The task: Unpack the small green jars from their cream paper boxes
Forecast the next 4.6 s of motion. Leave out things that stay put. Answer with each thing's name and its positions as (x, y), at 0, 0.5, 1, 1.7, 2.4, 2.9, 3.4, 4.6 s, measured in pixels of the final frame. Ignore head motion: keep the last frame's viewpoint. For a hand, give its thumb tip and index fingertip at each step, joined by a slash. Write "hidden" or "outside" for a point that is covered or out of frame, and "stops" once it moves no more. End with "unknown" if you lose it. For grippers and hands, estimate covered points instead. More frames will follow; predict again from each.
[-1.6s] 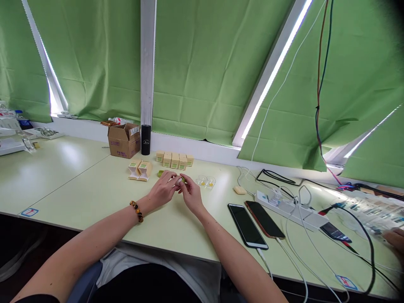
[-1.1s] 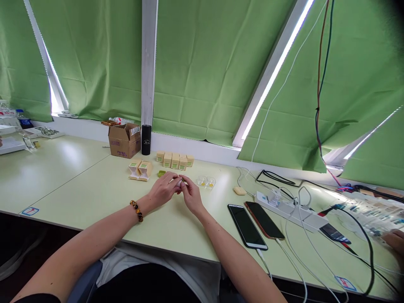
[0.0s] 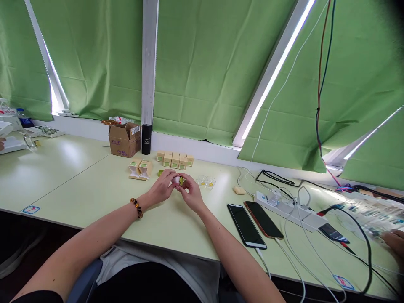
small green square jar: (181, 180) (181, 178) (172, 192) stops
white round inner pot: (177, 180) (175, 175) (167, 168) (178, 177) (198, 169) (193, 176) stops
left hand: (175, 182)/(180, 176) (174, 175)/(176, 171) (164, 167)/(167, 164) (178, 179)/(177, 169) (169, 175)/(171, 171) (169, 175)/(171, 172) (169, 175)/(171, 172) (174, 199)/(178, 188)
right hand: (177, 185)/(178, 174) (179, 181)/(180, 173) (176, 198)/(173, 188) (178, 186)/(181, 177) (196, 170)/(198, 167) (198, 180)/(194, 179) (195, 182)/(193, 181) (183, 187)/(180, 188)

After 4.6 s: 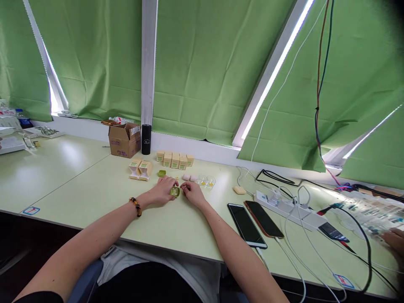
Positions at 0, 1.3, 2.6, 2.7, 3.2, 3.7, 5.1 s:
small green square jar: (175, 191) (181, 178) (182, 179) (181, 179) (182, 178) (180, 180) (178, 180)
left hand: (175, 199)/(178, 188) (176, 176)/(177, 169) (177, 181)/(181, 180) (177, 181)/(180, 181) (179, 179)/(179, 179) (181, 182)/(182, 173) (178, 185)/(182, 176)
right hand: (183, 187)/(180, 188) (179, 183)/(182, 174) (179, 184)/(181, 175) (179, 184)/(181, 175) (179, 184)/(182, 173) (181, 186)/(180, 174) (184, 181)/(180, 184)

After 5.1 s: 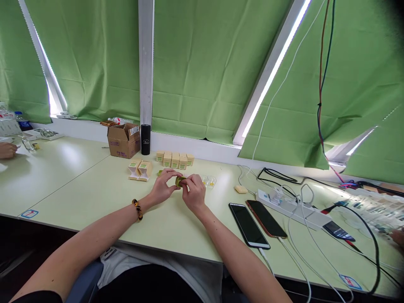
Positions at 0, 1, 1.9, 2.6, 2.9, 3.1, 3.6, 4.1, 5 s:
small green square jar: (179, 181) (180, 179) (171, 170) (169, 165) (169, 165) (169, 166) (172, 168) (175, 176) (177, 181)
left hand: (179, 185)/(182, 176) (179, 183)/(181, 174) (171, 175)/(170, 165) (170, 169)/(166, 162) (170, 167)/(167, 163) (170, 167)/(167, 164) (169, 167)/(170, 168) (171, 169)/(173, 180) (176, 185)/(180, 179)
right hand: (185, 182)/(180, 184) (185, 181)/(182, 186) (182, 183)/(180, 187) (181, 176)/(178, 178) (177, 178)/(174, 179) (178, 178)/(175, 178) (184, 188)/(180, 188) (180, 187)/(181, 188) (178, 186)/(180, 176)

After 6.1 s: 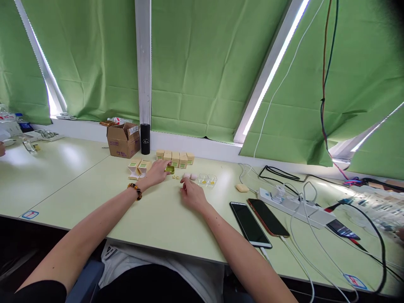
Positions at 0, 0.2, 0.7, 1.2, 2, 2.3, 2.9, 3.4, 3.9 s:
left hand: (170, 173)/(173, 165) (171, 174)/(174, 167) (166, 175)/(168, 169) (164, 177)/(167, 168) (162, 173)/(167, 168) (168, 189)/(171, 188) (168, 183)/(171, 185) (169, 182)/(173, 182) (170, 181)/(174, 181)
right hand: (184, 190)/(181, 184) (183, 190)/(180, 185) (182, 191)/(179, 184) (182, 192)/(178, 185) (183, 191)/(180, 187) (187, 186)/(185, 183) (188, 175)/(184, 173) (191, 166)/(189, 158) (187, 166)/(186, 161)

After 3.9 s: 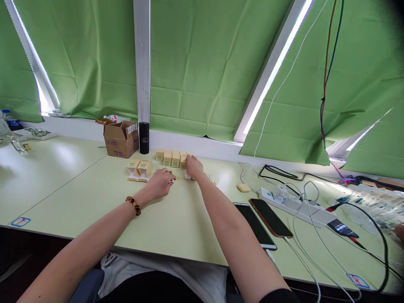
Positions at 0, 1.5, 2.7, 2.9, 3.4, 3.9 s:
cream paper box: (184, 160) (179, 186) stops
left hand: (171, 182)/(175, 182) (169, 189)/(175, 176) (178, 198)/(174, 184) (183, 198)/(175, 184) (179, 191)/(183, 179) (177, 191)/(183, 182)
right hand: (188, 165)/(186, 160) (182, 195)/(183, 181) (190, 195)/(186, 180) (190, 193)/(187, 180) (186, 186)/(188, 175) (185, 190)/(186, 174)

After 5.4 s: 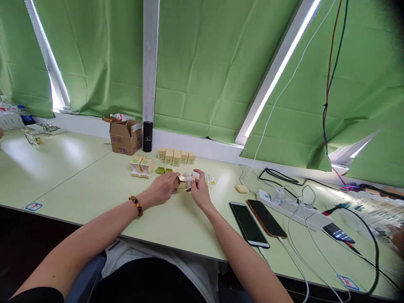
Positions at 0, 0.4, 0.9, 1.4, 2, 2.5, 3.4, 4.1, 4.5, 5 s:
cream paper box: (182, 182) (183, 181) (182, 180) (182, 181) (183, 183) (181, 181) (177, 172) (179, 175) (171, 165) (171, 168)
small green jar with white insert: hidden hidden hidden hidden hidden hidden (194, 177) (186, 192) (190, 187) (195, 182)
clear plastic jar lid: hidden hidden hidden hidden hidden hidden (191, 179) (186, 196) (184, 189) (185, 191)
left hand: (174, 188)/(180, 176) (176, 186)/(182, 179) (175, 187)/(183, 173) (175, 187)/(183, 172) (173, 187)/(189, 177) (172, 185)/(189, 177) (169, 178)/(180, 167) (168, 181)/(183, 171) (166, 172)/(171, 158) (170, 171)/(169, 158)
right hand: (191, 180)/(193, 171) (196, 175)/(199, 168) (197, 185)/(186, 184) (191, 188)/(187, 193) (187, 181)/(185, 183) (186, 181)/(186, 182) (199, 172)/(200, 176) (185, 181)/(179, 180) (191, 192)/(186, 194) (195, 173)/(193, 176)

